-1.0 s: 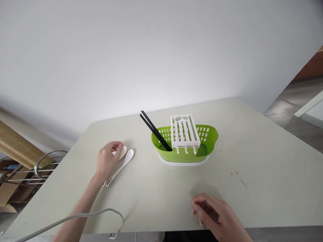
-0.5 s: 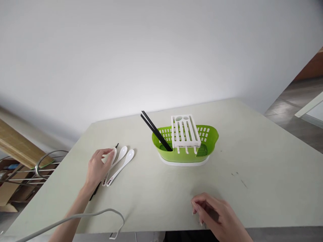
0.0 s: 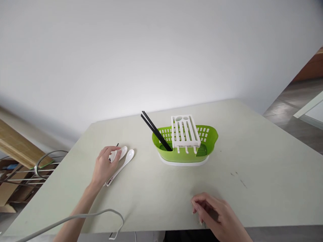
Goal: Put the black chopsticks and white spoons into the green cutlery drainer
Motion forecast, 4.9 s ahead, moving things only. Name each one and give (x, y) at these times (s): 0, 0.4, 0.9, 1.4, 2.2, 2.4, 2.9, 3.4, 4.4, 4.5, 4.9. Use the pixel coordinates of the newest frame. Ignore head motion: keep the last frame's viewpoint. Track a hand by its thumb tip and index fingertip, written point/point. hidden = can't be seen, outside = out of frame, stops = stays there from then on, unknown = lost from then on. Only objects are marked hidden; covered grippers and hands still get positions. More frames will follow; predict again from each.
pair of black chopsticks: (117, 145) (117, 145) (117, 145) (117, 145) (101, 174) (100, 172) (97, 167) (117, 154) (170, 178) (171, 179) (173, 180)
left hand: (121, 151)/(120, 150) (123, 153)/(123, 151) (125, 154)/(124, 152) (112, 150)/(112, 149) (106, 164)/(103, 166) (103, 165)/(102, 166) (98, 165)/(99, 166) (123, 157)/(123, 159) (166, 172)/(167, 174) (168, 174)/(169, 175) (172, 176)/(171, 176)
right hand: (196, 203)/(193, 212) (196, 203)/(194, 212) (197, 202)/(194, 213) (197, 203)/(193, 212) (196, 203)/(193, 212) (196, 203)/(193, 212) (197, 203)/(194, 212) (197, 204)/(193, 212) (192, 215)/(192, 228) (192, 214)/(192, 228) (192, 218)/(191, 228)

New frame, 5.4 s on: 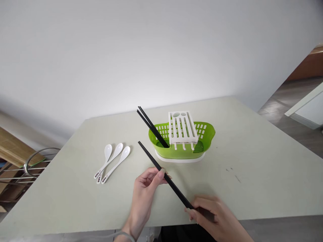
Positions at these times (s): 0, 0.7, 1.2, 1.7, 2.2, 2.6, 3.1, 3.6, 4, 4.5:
pair of black chopsticks: (166, 176) (146, 169) (102, 127) (137, 126) (146, 128) (149, 128) stops
left hand: (163, 170)/(165, 176) (136, 160)/(136, 166) (91, 121)/(93, 126) (133, 121)/(132, 127) (143, 124)/(141, 128) (147, 124)/(145, 128) (150, 124)/(147, 132) (126, 144)/(125, 145) (121, 162)/(119, 160) (124, 164)/(120, 169)
right hand: (187, 209)/(194, 225) (188, 210)/(187, 222) (190, 211)/(187, 219) (190, 211)/(188, 219) (191, 210)/(189, 219) (189, 206)/(191, 219) (190, 204)/(190, 218) (190, 203)/(190, 217) (190, 202)/(190, 216) (189, 201)/(189, 214)

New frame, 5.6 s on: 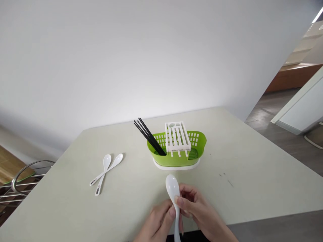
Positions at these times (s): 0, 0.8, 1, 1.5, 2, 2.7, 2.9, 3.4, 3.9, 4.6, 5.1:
white spoon: (176, 204) (153, 176) (133, 147) (152, 139) (154, 142) (150, 142) stops
white spoon: (108, 169) (108, 169) (108, 169) (108, 169) (108, 169) (108, 169) (120, 159) (121, 162) (118, 146) (156, 143) (152, 147)
left hand: (177, 208)/(180, 227) (131, 160)/(130, 181) (106, 140)/(100, 157) (132, 132)/(133, 144) (144, 137)/(143, 149) (125, 165)/(120, 161) (125, 165)/(121, 159) (122, 162)/(120, 161) (99, 154)/(90, 153) (144, 143)/(139, 147) (149, 146)/(145, 149)
right hand: (176, 200)/(181, 206) (181, 198)/(175, 199) (185, 185)/(181, 194) (187, 184)/(187, 196) (187, 184)/(186, 196) (188, 185)/(188, 198) (188, 185)/(187, 197) (189, 184)/(188, 196) stops

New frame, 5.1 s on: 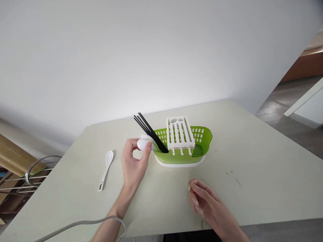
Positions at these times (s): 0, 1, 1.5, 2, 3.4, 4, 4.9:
white spoon: (106, 170) (110, 161) (129, 162) hidden (154, 153) stops
left hand: (149, 143)/(145, 146) (120, 159)/(109, 152) (133, 160)/(133, 153) unknown
right hand: (194, 184)/(193, 195) (194, 184)/(193, 195) (194, 183)/(193, 194) (194, 184)/(193, 193) (194, 183)/(192, 192) (194, 183)/(193, 192) (184, 167)/(192, 153)

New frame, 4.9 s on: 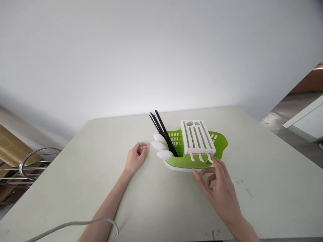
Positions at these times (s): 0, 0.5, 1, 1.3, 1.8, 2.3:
green cutlery drainer: (195, 150) (196, 147) (206, 134) (215, 125) (226, 119) (227, 118)
right hand: (197, 171)/(205, 157) (196, 164)/(206, 168) (207, 147)/(219, 151) (217, 139)/(229, 141) (229, 131)/(237, 130) (219, 143)/(221, 138)

